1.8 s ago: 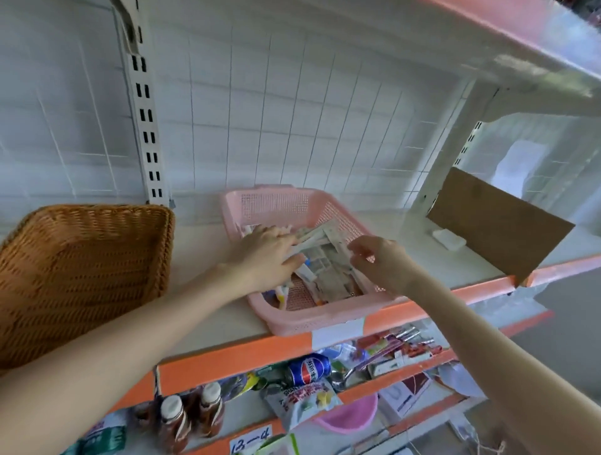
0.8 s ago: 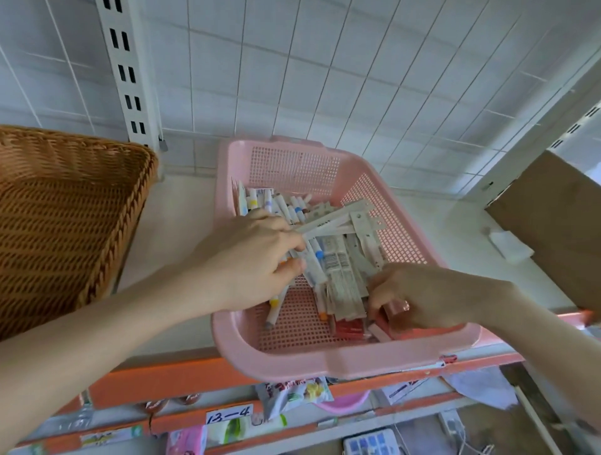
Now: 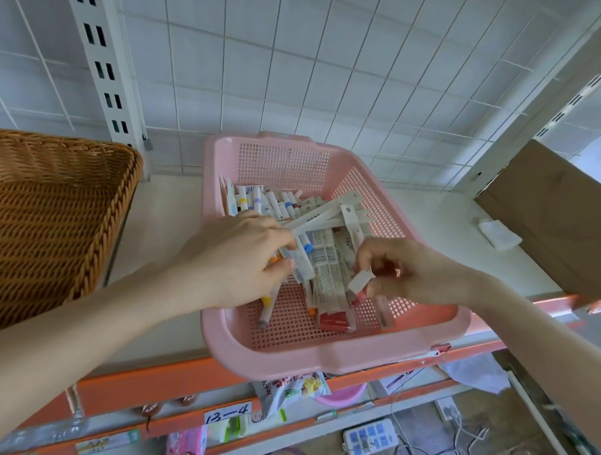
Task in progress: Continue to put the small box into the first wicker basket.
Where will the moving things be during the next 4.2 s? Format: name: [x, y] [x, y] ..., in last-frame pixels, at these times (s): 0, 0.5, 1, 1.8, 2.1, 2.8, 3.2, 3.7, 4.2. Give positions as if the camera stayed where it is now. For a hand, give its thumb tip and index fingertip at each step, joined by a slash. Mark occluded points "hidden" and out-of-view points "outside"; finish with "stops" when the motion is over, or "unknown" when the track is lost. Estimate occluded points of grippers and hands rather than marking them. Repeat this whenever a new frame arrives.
small red and white eraser box: [361, 284] [407, 249] [406, 253] [404, 252] [296, 248] hidden hidden hidden outside
small red and white eraser box: [335, 321] [335, 321] [339, 316] [347, 241] [171, 255] hidden hidden hidden hidden
left hand: [303, 253]/[310, 233] [351, 308]/[361, 303] [356, 300]/[363, 301] [325, 259]/[331, 230] [169, 275]/[178, 201] unknown
right hand: [359, 289]/[367, 279] [414, 250]/[408, 239] [415, 251]/[409, 240] [367, 262]/[391, 236] [276, 267]/[263, 220] unknown

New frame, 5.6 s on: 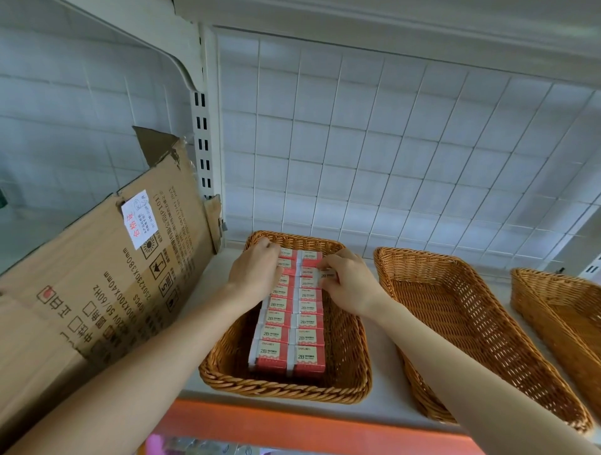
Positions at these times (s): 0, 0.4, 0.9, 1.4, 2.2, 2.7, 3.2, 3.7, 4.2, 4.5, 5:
small red and white eraser box: [327, 273] [310, 268] [309, 270] [306, 269] [306, 267] [309, 268] [309, 268] [309, 268] hidden hidden hidden
left hand: [282, 257]/[281, 254] [282, 262]/[280, 267] [282, 264]/[279, 272] [280, 264]/[276, 273] [279, 263]/[276, 273] [305, 267]/[298, 240] [444, 322]/[429, 280] outside outside outside outside
right hand: [321, 273]/[315, 259] [309, 271]/[305, 262] [308, 267]/[313, 263] [306, 264]/[310, 258] [308, 265]/[311, 260] [340, 262]/[344, 240] [468, 327]/[476, 295] outside outside outside outside

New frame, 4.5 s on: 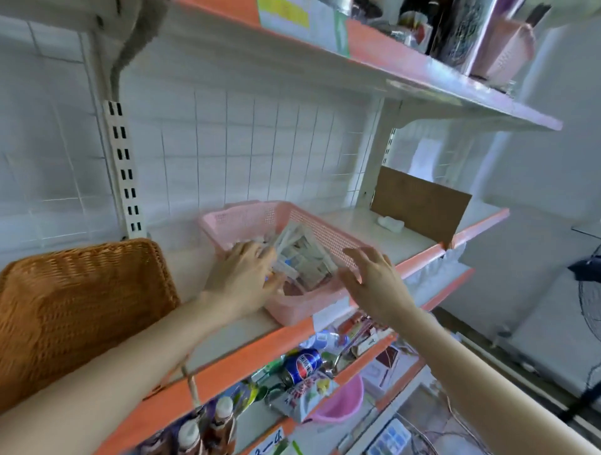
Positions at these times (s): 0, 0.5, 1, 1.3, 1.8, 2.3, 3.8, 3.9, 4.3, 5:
small red and white eraser box: hidden hidden hidden hidden [229, 241] [237, 224] [308, 205] [308, 205] [307, 206] [300, 211]
small red and white eraser box: hidden hidden hidden hidden hidden hidden hidden hidden [290, 240] [273, 223]
left hand: [291, 268]/[274, 248] [273, 226]/[261, 213] [252, 228]/[241, 220] [244, 224]/[233, 221] [241, 224]/[233, 223] [241, 222]/[233, 222] [301, 242]/[288, 226] [299, 243]/[287, 228] [293, 244]/[288, 236] [273, 231]/[276, 218]
right hand: [339, 266]/[340, 245] [318, 229]/[315, 217] [290, 231]/[285, 228] [251, 229]/[244, 225] [230, 242]/[242, 241] [238, 224]/[244, 227] [310, 201]/[303, 206] [309, 201]/[304, 206] [308, 203]/[304, 208] [304, 207]/[297, 209]

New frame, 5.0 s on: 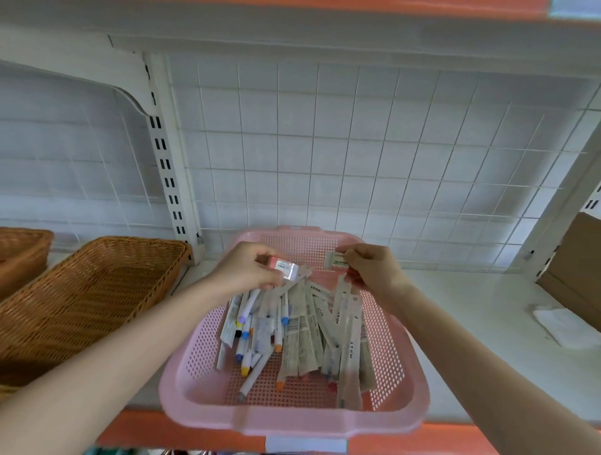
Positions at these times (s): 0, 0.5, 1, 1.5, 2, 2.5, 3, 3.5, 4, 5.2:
small red and white eraser box: [338, 261] [290, 272] outside outside outside outside outside outside outside outside
small red and white eraser box: [284, 268] [237, 276] outside outside outside outside outside outside outside outside
left hand: [281, 278]/[289, 262] [246, 285]/[245, 272] outside outside outside outside outside outside outside outside
right hand: [347, 257]/[333, 257] [283, 285]/[279, 264] outside outside outside outside outside outside outside outside

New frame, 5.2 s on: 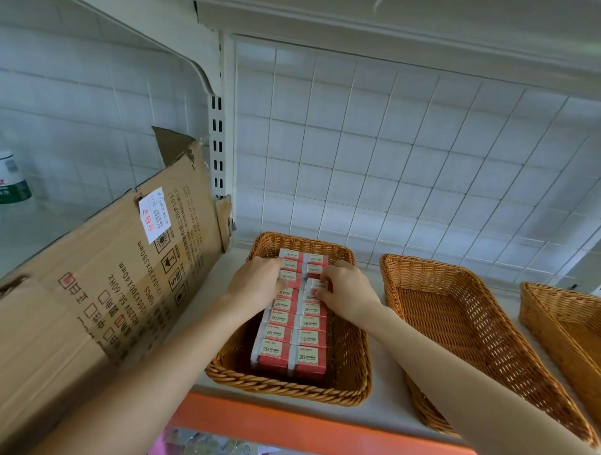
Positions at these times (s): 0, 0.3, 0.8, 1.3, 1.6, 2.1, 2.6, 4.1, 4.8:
left hand: [289, 275]/[290, 271] [287, 276]/[289, 270] [295, 278]/[289, 264] [306, 283]/[311, 273] [305, 283]/[311, 273] [306, 282]/[311, 273] [349, 270]/[343, 250] outside outside
right hand: [317, 284]/[321, 280] [312, 280]/[317, 273] [323, 274]/[329, 256] [304, 286]/[293, 276] [304, 287]/[295, 275] [305, 284]/[298, 276] [394, 276]/[399, 250] outside outside

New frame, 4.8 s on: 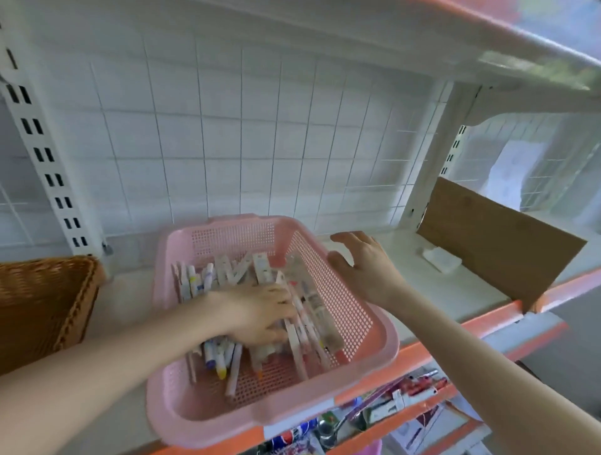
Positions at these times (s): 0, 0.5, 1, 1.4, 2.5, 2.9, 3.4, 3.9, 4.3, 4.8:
small red and white eraser box: hidden [271, 297] [271, 284] [283, 266] [302, 234] [287, 251] [189, 254] [189, 267] [204, 271] [213, 272]
bunch of stationery in clear sleeves: [277, 314] [245, 310] [246, 313] [263, 320] [263, 320] [263, 320] [250, 309] [284, 314] [288, 309] [293, 312]
left hand: [292, 329]/[300, 309] [232, 318]/[245, 299] [227, 312]/[229, 305] [281, 273]/[278, 230] [287, 232]/[295, 235] [277, 257]/[286, 228] [194, 257]/[192, 231] [191, 270]/[189, 249] [206, 274]/[207, 254] [213, 276]/[215, 254]
right hand: [327, 250]/[328, 231] [287, 248]/[279, 241] [268, 298]/[261, 290] [273, 253]/[277, 266] [299, 224]/[286, 200] [280, 244]/[270, 228] [229, 259]/[215, 249] [276, 289]/[264, 288] [298, 290]/[293, 281] [293, 275]/[299, 275]

